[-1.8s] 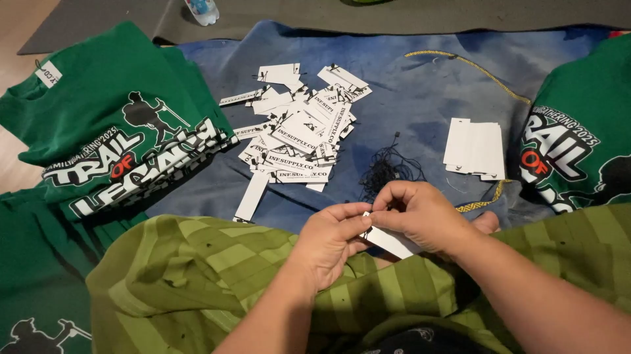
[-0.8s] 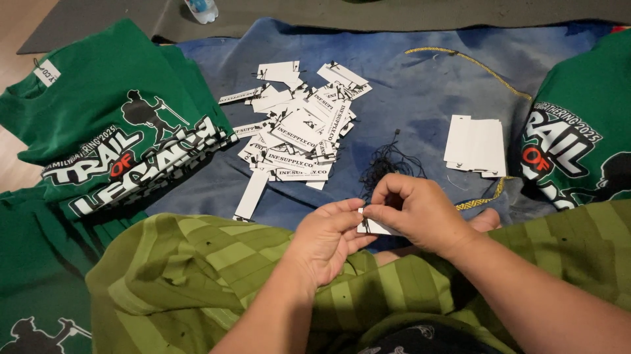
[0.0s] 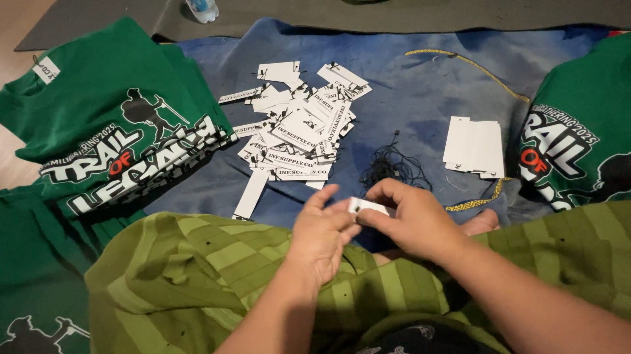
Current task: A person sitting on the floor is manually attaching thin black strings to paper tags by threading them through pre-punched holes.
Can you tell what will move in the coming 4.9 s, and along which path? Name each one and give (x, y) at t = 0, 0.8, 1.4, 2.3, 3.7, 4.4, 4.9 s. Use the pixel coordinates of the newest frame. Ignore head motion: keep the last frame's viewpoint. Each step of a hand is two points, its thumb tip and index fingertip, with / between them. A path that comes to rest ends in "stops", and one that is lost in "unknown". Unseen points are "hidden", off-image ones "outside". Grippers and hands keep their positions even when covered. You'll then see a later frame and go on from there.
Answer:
white paper tag: (370, 208) (362, 198) (362, 188) (286, 155) stops
tangled bundle of black strings: (393, 168) (393, 168) (393, 168) (399, 177) (398, 179) (401, 173) (405, 174)
left hand: (352, 215)/(330, 186) (359, 200)/(347, 202) (373, 211)/(371, 212) (365, 198)/(358, 186) (368, 178)/(322, 159) (382, 199)/(385, 199) (382, 216)/(383, 227)
right hand: (365, 217)/(373, 205) (388, 207)/(386, 205) (393, 194)/(396, 195) (415, 205)/(412, 186) (413, 191)/(413, 189) (405, 198)/(399, 193) (395, 227)/(373, 201)

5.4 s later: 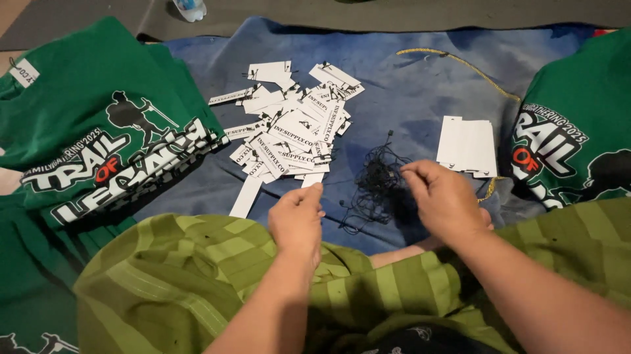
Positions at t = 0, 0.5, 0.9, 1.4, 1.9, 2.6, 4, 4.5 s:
white paper tag: hidden hidden hidden hidden hidden (454, 139) (355, 188) (372, 237)
tangled bundle of black strings: (377, 185) (395, 175) (388, 176) (383, 182) (383, 173) stops
left hand: (317, 188)/(316, 192) (359, 209)/(359, 213) (350, 210)/(349, 193) (387, 233)/(390, 232) (371, 229)/(370, 228) (370, 225)/(370, 225) (339, 189)/(336, 190) (360, 217)/(363, 203)
right hand: (410, 178)/(404, 175) (357, 232)/(341, 200) (373, 203)/(367, 203) (404, 168)/(403, 171) (447, 163)/(460, 161) (461, 167)/(466, 178) (391, 203)/(390, 203) (360, 202)/(360, 202)

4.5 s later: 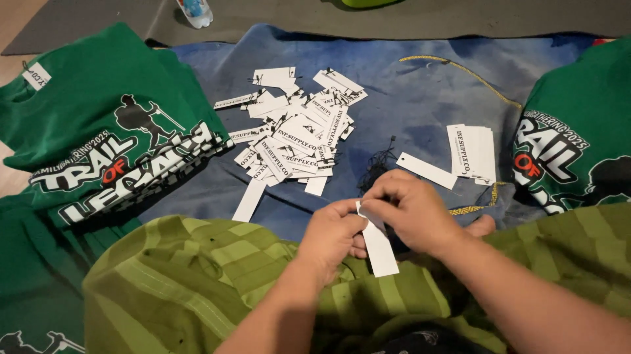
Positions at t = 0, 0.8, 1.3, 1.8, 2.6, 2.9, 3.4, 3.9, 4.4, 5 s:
white paper tag: (377, 241) (397, 258) (367, 260) (334, 222) (350, 233) (349, 234) (351, 244) (351, 237) (347, 238) (346, 244)
tangled bundle of black strings: (381, 173) (381, 173) (381, 173) (385, 189) (387, 176) stops
left hand: (365, 221)/(369, 207) (365, 215)/(374, 220) (355, 208)/(361, 209) (329, 199)/(332, 189) (354, 202)/(361, 206) (351, 204)/(348, 203) (354, 206)/(359, 212) (349, 201)/(352, 206) (349, 206)/(355, 211) (358, 197)/(369, 215)
right hand: (366, 206)/(366, 206) (359, 220)/(355, 211) (366, 216)/(369, 225) (412, 204)/(413, 208) (360, 206)/(356, 206) (369, 209)/(366, 214) (369, 216)/(370, 224) (365, 205)/(362, 212) (368, 214)/(365, 219) (359, 213)/(359, 215)

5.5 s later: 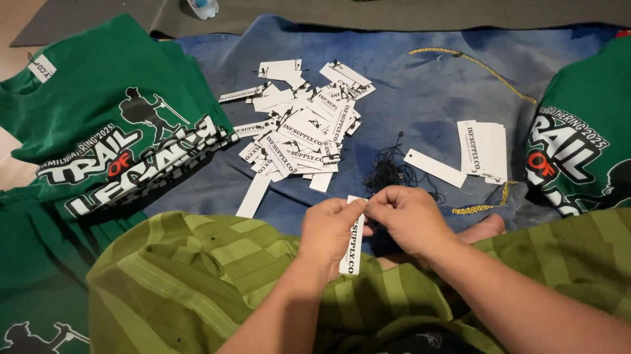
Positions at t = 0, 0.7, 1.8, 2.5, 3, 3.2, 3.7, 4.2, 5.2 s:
white paper tag: (352, 236) (354, 231) (353, 226) (349, 225) (352, 227) (354, 228) (363, 229) (359, 233) (352, 234)
left hand: (362, 204)/(363, 211) (357, 200)/(366, 210) (353, 198)/(361, 207) (347, 188)/(360, 202) (356, 192)/(365, 213) (365, 199)/(370, 214) (375, 203)/(379, 221) (360, 190)/(371, 212) (352, 192)/(351, 192)
right hand: (369, 211)/(370, 217) (370, 210)/(367, 214) (373, 207)/(373, 215) (368, 205)/(359, 206) (375, 202)/(374, 207) (375, 197)/(372, 202) (375, 196)/(374, 197) (368, 196)/(366, 200) (359, 207)/(362, 204)

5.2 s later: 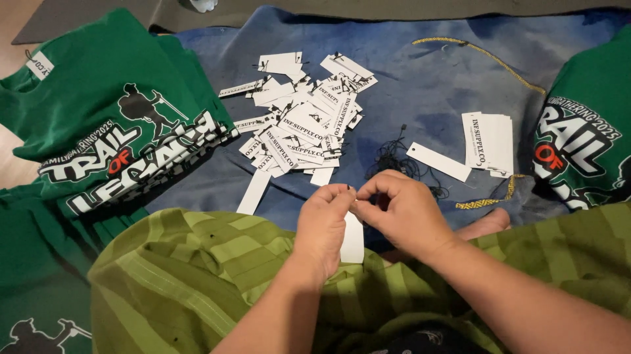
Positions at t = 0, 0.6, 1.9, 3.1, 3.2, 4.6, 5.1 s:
white paper tag: (352, 233) (359, 234) (367, 200) (306, 163) stops
left hand: (352, 191)/(352, 190) (356, 193)/(358, 197) (375, 209)/(375, 199) (381, 213)/(366, 182) (376, 207)/(378, 200) (372, 210)/(373, 209) (372, 210)/(375, 209)
right hand: (360, 206)/(362, 203) (364, 214)/(370, 213) (383, 188)/(383, 197) (392, 187)/(387, 194) (381, 201)/(380, 209) (386, 210)/(382, 208) (453, 181)/(459, 172)

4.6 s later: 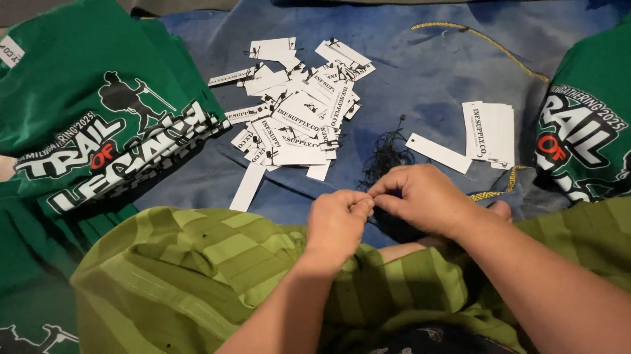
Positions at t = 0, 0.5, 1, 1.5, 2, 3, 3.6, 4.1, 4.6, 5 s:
white paper tag: (439, 153) (429, 152) (345, 198) (369, 216) (358, 198) (359, 195) (349, 204) (340, 212) (347, 213) (348, 227)
left hand: (364, 204)/(366, 202) (365, 203)/(367, 202) (339, 182)/(345, 181) (356, 193)/(361, 191) (353, 185)/(358, 192) (353, 195)/(359, 195) (362, 212)/(361, 174) (336, 192)/(335, 184) (344, 188)/(346, 178) (360, 182)/(367, 187)
right hand: (379, 203)/(375, 201) (446, 172)/(451, 163) (372, 208)/(369, 192) (374, 191)/(369, 193) (366, 191)/(377, 197) (365, 192)/(368, 196) (365, 198)/(362, 206) (355, 220)/(362, 232) (367, 194)/(366, 195) (350, 195)/(349, 199)

